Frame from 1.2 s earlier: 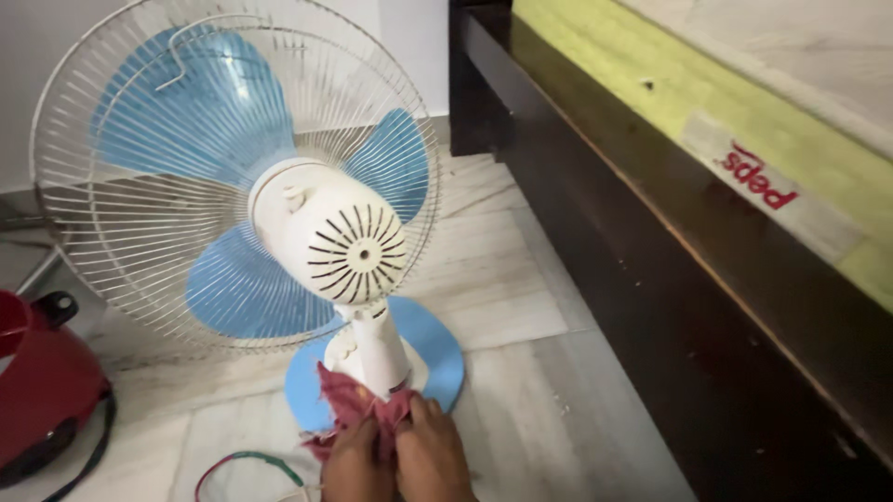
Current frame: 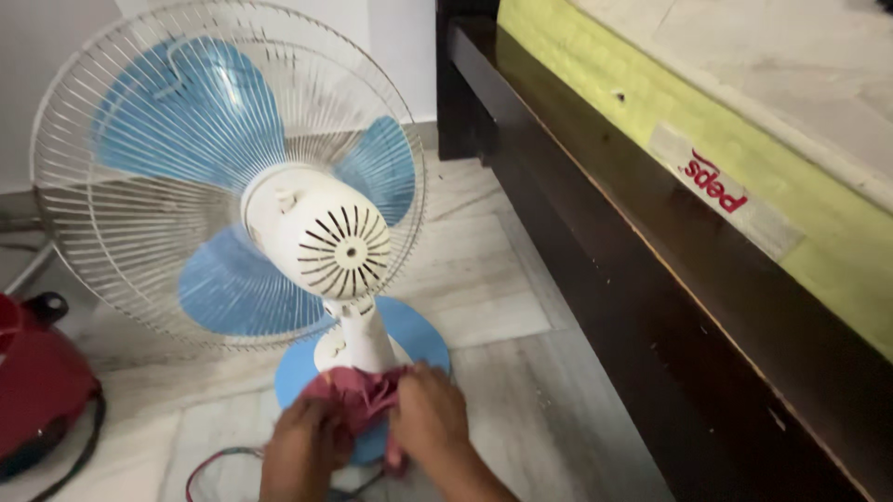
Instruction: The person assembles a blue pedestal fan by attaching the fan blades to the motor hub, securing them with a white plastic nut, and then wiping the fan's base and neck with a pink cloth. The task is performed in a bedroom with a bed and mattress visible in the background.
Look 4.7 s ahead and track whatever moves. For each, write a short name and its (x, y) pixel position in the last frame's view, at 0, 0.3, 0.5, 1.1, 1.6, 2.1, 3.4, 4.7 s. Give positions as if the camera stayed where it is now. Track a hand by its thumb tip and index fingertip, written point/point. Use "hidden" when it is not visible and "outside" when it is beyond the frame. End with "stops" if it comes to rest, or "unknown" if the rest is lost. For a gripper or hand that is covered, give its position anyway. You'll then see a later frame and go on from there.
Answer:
pink cloth: (360, 400) (368, 411) (369, 436) (367, 420) (334, 414) (337, 438) (362, 309) (485, 413)
red electric cooker pot: (36, 383) (36, 383) (36, 383) (36, 383) (36, 383) (36, 383) (36, 383) (223, 336)
blue and white fan: (304, 234) (304, 234) (304, 234) (304, 234) (304, 234) (304, 234) (327, 138) (277, 130)
left hand: (343, 430)/(342, 402) (373, 456)/(371, 423) (370, 472)/(379, 447) (344, 463)/(357, 430) (305, 445)/(312, 419) (331, 471)/(325, 435) (359, 329)/(361, 309) (249, 423)/(266, 393)
right hand: (400, 410)/(407, 395) (407, 426)/(409, 402) (403, 445)/(399, 429) (417, 408)/(419, 402) (382, 447)/(377, 432) (379, 469)/(376, 449) (403, 355)/(399, 323) (510, 403)/(526, 396)

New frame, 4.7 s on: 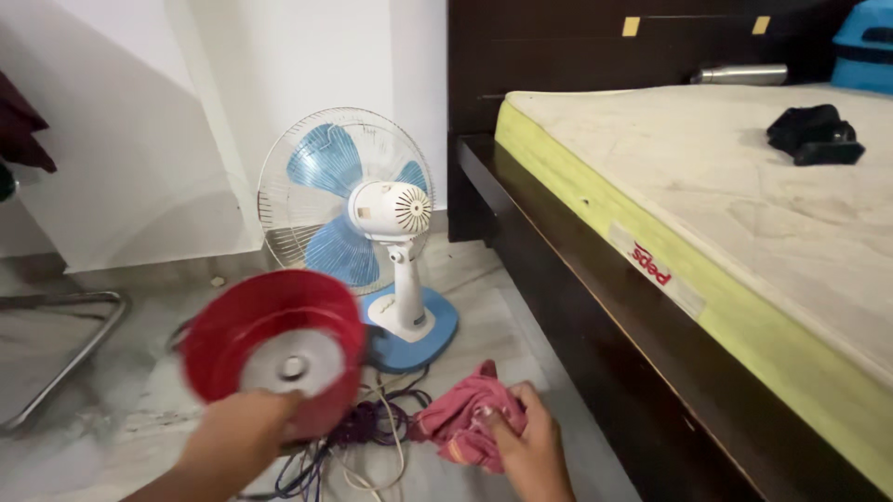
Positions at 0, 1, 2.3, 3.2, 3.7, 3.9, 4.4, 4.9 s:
pink cloth: (467, 418) (523, 495) outside (498, 405) (494, 458) (502, 470) (396, 461) (386, 461)
red electric cooker pot: (276, 356) (417, 445) (338, 449) (398, 426) (376, 413) (380, 420) (376, 422) (362, 412)
left hand: (284, 430)/(296, 408) (388, 409)/(387, 383) (258, 388)/(290, 398) (410, 378)/(390, 392) (362, 360)/(369, 360) (374, 357)/(352, 390) (369, 372)/(358, 397) (347, 373)/(329, 408)
right hand: (486, 410)/(498, 405) (539, 446)/(539, 427) outside/(363, 500) (513, 360)/(504, 345) (520, 390)/(527, 364) (513, 404)/(523, 401) (390, 426)/(372, 392) (380, 430)/(365, 394)

